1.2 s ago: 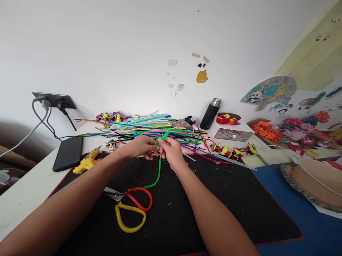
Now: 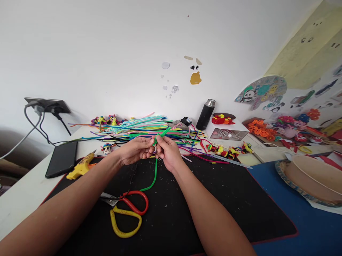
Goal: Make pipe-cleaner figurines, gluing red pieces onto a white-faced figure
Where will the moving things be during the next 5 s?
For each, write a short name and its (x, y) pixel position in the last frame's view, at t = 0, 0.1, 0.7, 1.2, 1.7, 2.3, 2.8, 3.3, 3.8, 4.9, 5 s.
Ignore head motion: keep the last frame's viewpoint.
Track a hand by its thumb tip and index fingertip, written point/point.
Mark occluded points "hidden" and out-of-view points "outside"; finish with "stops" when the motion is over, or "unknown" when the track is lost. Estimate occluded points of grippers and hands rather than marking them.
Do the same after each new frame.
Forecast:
short green pipe-cleaner piece: (162, 135) (162, 135) (162, 135) (163, 136) (164, 135) (164, 136) (164, 136) (159, 136) (156, 135) stops
left hand: (157, 140)/(152, 150) (157, 140)/(152, 149) (158, 141)/(155, 149) (160, 140)/(152, 149) (162, 142)/(156, 151) (160, 143)/(153, 148) (161, 143)/(157, 139) (157, 136)/(156, 136) (152, 130)/(149, 135) (154, 131)/(150, 133) (153, 130)/(149, 132)
right hand: (157, 134)/(154, 141) (157, 135)/(154, 141) (156, 135)/(152, 142) (157, 134)/(153, 141) (158, 134)/(154, 141) (156, 135)/(158, 148) (162, 132)/(164, 145) (158, 133)/(160, 146) (158, 134)/(160, 144) (160, 134)/(160, 141) (160, 134)/(160, 141)

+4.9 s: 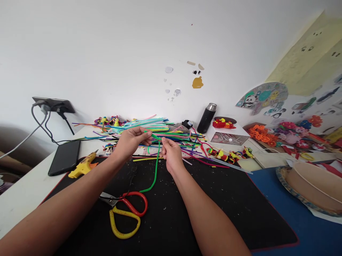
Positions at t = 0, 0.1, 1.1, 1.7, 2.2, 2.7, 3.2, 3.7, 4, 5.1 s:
short green pipe-cleaner piece: (156, 137) (155, 136) (151, 134) (148, 135) (147, 144) (148, 146) (148, 149) (154, 144) (153, 138) (155, 145)
left hand: (155, 133)/(151, 135) (155, 132)/(151, 134) (155, 134)/(152, 138) (156, 142)/(152, 141) (151, 154)/(147, 154) (151, 152)/(146, 157) (148, 148)/(142, 156) (153, 142)/(152, 150) (155, 143)/(151, 146) (156, 145)/(153, 144)
right hand: (162, 136)/(161, 143) (161, 136)/(161, 143) (158, 137)/(157, 142) (155, 138)/(155, 144) (149, 143)/(154, 150) (149, 145)/(153, 150) (148, 146)/(151, 148) (152, 142)/(156, 143) (153, 140)/(155, 141) (156, 138)/(158, 143)

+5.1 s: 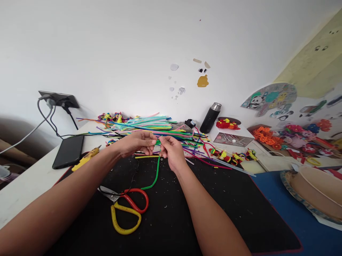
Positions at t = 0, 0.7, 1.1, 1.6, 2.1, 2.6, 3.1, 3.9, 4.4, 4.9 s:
left hand: (159, 143)/(156, 142) (163, 144)/(159, 139) (164, 142)/(158, 140) (162, 140)/(157, 141) (160, 136)/(155, 138) (162, 143)/(155, 142) (161, 139)/(158, 140) (161, 142)/(155, 143) (160, 142)/(157, 144) (156, 140)/(153, 146)
right hand: (160, 136)/(161, 141) (163, 135)/(164, 141) (161, 135)/(162, 141) (161, 136)/(162, 142) (167, 131)/(164, 139) (159, 136)/(159, 146) (162, 135)/(161, 146) (161, 134)/(159, 146) stops

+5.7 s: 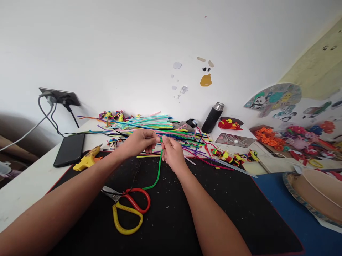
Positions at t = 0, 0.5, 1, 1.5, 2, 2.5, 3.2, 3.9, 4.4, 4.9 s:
short green pipe-cleaner piece: (161, 140) (159, 141) (160, 140) (162, 140) (161, 142) (161, 144) (162, 143) (159, 144) (160, 144) (157, 147)
left hand: (164, 141)/(155, 145) (162, 140)/(152, 147) (163, 138)/(152, 144) (163, 138)/(157, 144) (159, 142)/(157, 147) (161, 144)/(157, 149) (162, 142)/(153, 147) (163, 144)/(153, 148) (163, 141)/(155, 148) (155, 146)/(154, 148)
right hand: (163, 134)/(163, 148) (163, 135)/(163, 149) (163, 134)/(163, 148) (165, 134)/(165, 148) (163, 134)/(163, 149) (162, 136)/(163, 150) (164, 135)/(163, 149) (160, 137)/(159, 150) (161, 137)/(161, 150) (157, 140)/(156, 152)

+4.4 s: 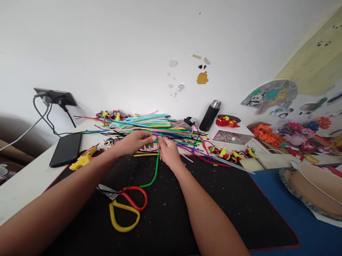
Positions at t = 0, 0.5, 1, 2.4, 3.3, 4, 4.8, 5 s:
short green pipe-cleaner piece: (156, 142) (154, 145) (151, 158) (148, 163) stops
long green pipe cleaner: (157, 167) (157, 167) (157, 167) (157, 167) (157, 149) (154, 148) (161, 131) (158, 134)
left hand: (159, 139)/(152, 146) (152, 144)/(151, 146) (148, 159)/(146, 159) (162, 138)/(156, 141) (159, 123)/(152, 130) (160, 123)/(156, 128) (161, 134)/(158, 144) (156, 128)/(155, 138)
right hand: (158, 135)/(158, 148) (154, 138)/(153, 151) (160, 133)/(157, 145) (183, 125)/(176, 136) (165, 130)/(162, 141) (150, 139)/(152, 145) (167, 128)/(166, 134) (162, 131)/(162, 139)

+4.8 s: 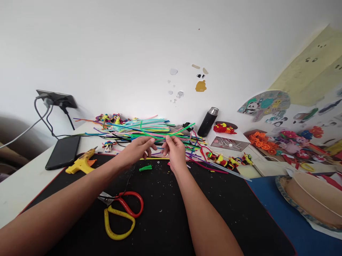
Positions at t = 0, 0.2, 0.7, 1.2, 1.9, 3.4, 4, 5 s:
long green pipe cleaner: (160, 137) (157, 140) (156, 137) (150, 146) (142, 157) (134, 165) (137, 175) (149, 180)
left hand: (159, 139)/(156, 149) (155, 133)/(154, 142) (154, 135)/(153, 142) (145, 127)/(146, 135) (144, 132)/(143, 132) (148, 142)/(140, 145) (154, 153)/(145, 156) (158, 155)/(151, 159)
right hand: (166, 134)/(165, 139) (160, 136)/(161, 144) (161, 135)/(158, 142) (154, 139)/(152, 147) (140, 151)/(143, 160) (149, 142)/(149, 149) (148, 143)/(151, 147) (152, 141)/(153, 146)

